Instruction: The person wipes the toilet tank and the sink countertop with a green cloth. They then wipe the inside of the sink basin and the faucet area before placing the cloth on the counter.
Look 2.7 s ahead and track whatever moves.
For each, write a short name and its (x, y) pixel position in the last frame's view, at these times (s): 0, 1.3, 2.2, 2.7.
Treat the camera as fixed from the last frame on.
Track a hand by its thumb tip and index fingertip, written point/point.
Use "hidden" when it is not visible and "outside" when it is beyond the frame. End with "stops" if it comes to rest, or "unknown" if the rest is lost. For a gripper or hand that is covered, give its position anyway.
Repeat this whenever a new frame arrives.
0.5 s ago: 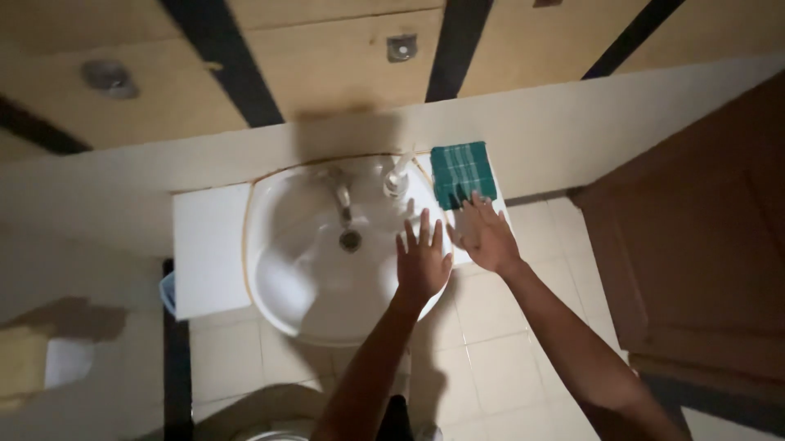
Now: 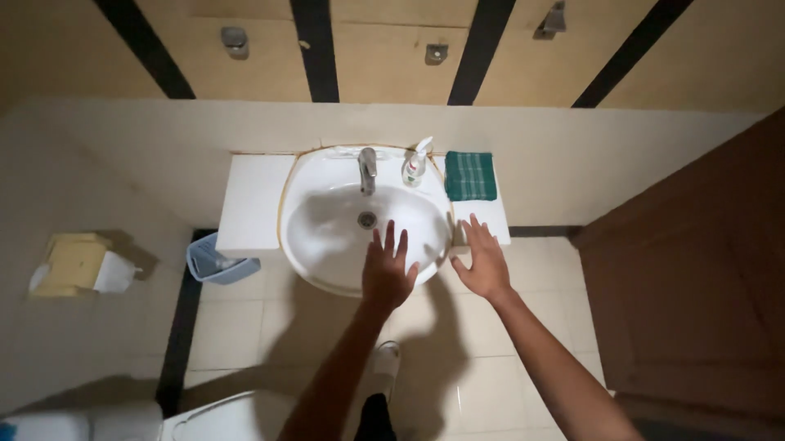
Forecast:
clear spray bottle with white nozzle: (415, 164) (415, 164) (387, 181) (374, 170)
left hand: (419, 265)/(405, 231) (403, 211)/(388, 175) (389, 205)/(389, 176) (372, 184)/(367, 159)
right hand: (455, 258)/(466, 219) (406, 208)/(429, 166) (389, 192)/(397, 165) (380, 178)/(381, 151)

